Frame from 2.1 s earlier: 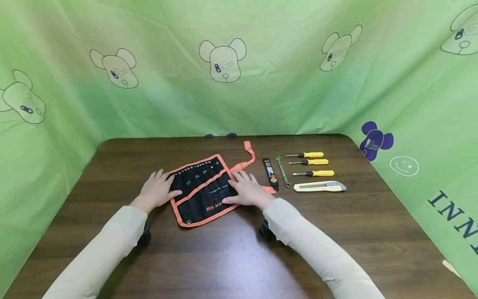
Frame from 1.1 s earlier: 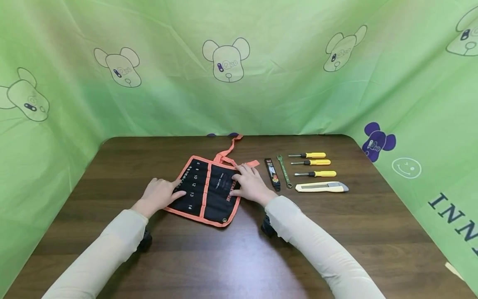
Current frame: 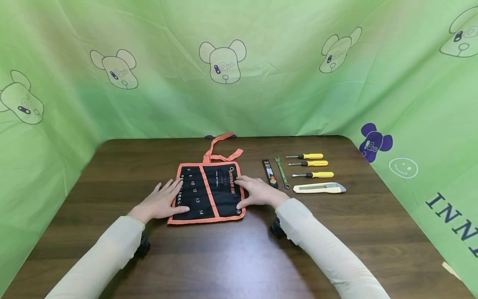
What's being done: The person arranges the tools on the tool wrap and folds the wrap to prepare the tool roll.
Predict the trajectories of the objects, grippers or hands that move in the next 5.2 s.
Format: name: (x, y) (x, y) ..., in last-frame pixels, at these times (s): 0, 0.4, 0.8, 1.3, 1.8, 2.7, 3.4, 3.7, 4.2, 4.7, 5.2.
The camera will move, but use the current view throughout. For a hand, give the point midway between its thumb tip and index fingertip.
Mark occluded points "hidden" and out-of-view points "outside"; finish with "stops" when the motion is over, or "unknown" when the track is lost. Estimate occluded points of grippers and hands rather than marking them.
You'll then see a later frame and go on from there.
cream utility knife: (320, 189) (320, 189) (320, 189) (320, 189) (320, 189) (320, 189) (320, 188) (320, 189) (320, 190) (318, 182) (303, 175)

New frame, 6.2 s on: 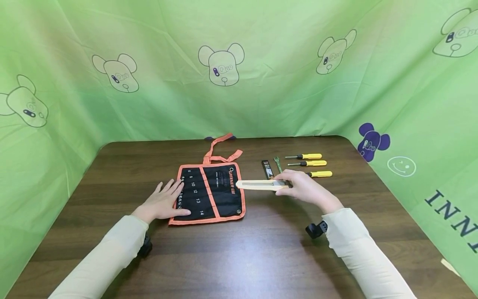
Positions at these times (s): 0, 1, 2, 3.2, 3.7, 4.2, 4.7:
cream utility knife: (263, 185) (246, 203) (233, 209) (227, 210) stops
right hand: (287, 188) (269, 205) (253, 208) (241, 211) (238, 211) (236, 210) (251, 187)

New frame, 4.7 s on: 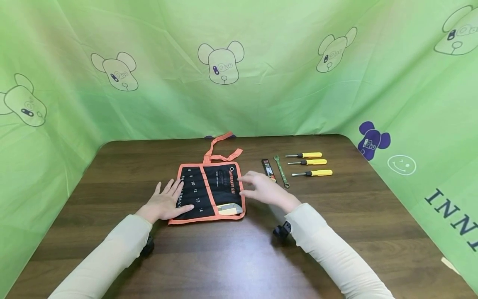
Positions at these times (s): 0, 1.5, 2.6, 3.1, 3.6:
black blade case: (269, 171) (269, 171) (265, 172) (261, 171) (246, 179)
right hand: (251, 186) (281, 173) (285, 183) (281, 177) (267, 183)

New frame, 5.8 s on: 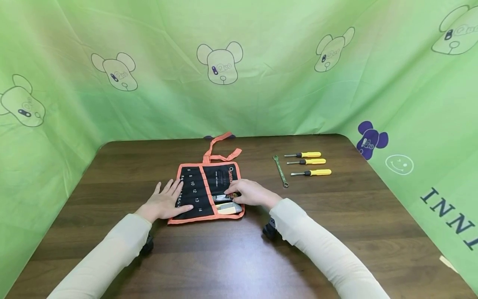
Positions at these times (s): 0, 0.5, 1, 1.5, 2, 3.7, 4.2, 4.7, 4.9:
right hand: (241, 197) (234, 198) (228, 197) (225, 196) (223, 196) (280, 166) (292, 169) (296, 175) (297, 177)

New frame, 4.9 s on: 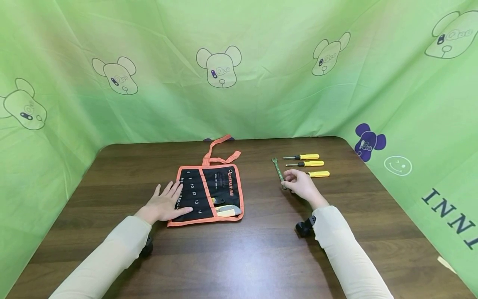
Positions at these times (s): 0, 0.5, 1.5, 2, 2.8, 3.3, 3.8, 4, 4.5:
metal combination wrench: (279, 173) (279, 173) (270, 175) (258, 175) (233, 186) (229, 190) (227, 191) stops
right hand: (296, 179) (294, 183) (295, 185) (285, 181) (264, 187) (257, 189) (255, 190) (254, 189) (251, 188)

